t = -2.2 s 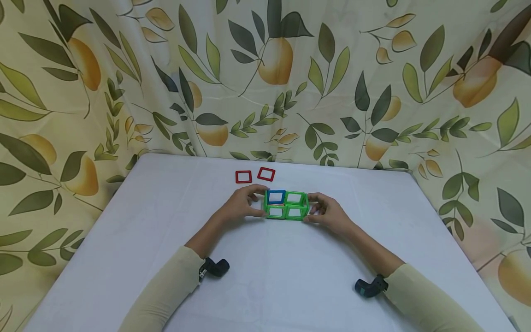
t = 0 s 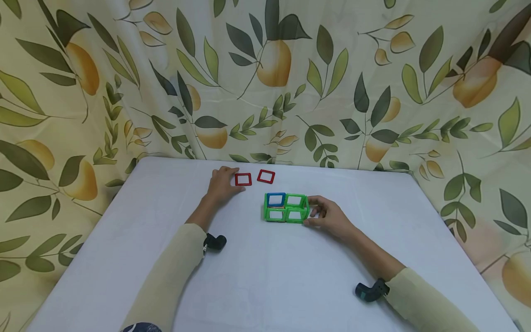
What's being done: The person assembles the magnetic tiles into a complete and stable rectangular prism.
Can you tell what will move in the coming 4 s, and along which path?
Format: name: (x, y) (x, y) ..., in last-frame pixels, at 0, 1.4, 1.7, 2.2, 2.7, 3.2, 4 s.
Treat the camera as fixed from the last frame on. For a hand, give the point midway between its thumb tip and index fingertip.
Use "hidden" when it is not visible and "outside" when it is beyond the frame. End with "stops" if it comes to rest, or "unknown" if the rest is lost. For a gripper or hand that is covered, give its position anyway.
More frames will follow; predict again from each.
red square magnetic tile: (243, 179) (242, 181) (243, 181) (257, 182) (272, 190) (276, 197) (276, 200)
left hand: (251, 178) (251, 181) (253, 181) (266, 182) (281, 190) (285, 197) (285, 200)

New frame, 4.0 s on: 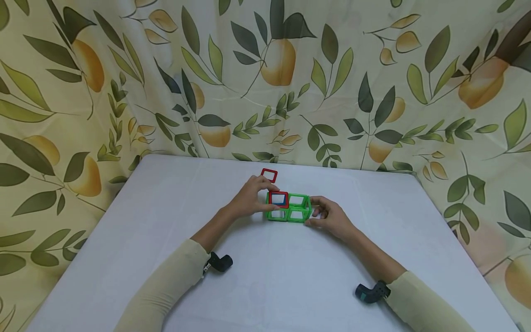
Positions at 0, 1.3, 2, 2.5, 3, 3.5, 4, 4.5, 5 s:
left hand: (288, 199) (290, 201) (289, 188) (280, 178) (270, 171) (269, 172) (274, 174) stops

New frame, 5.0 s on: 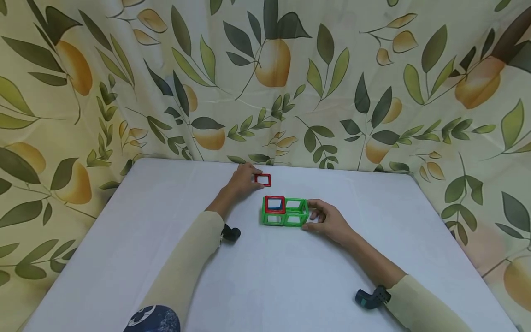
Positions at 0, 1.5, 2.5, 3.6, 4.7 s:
red square magnetic tile: (263, 180) (288, 191) (297, 203) stops
left hand: (272, 179) (297, 191) (307, 204) (288, 206) (272, 211)

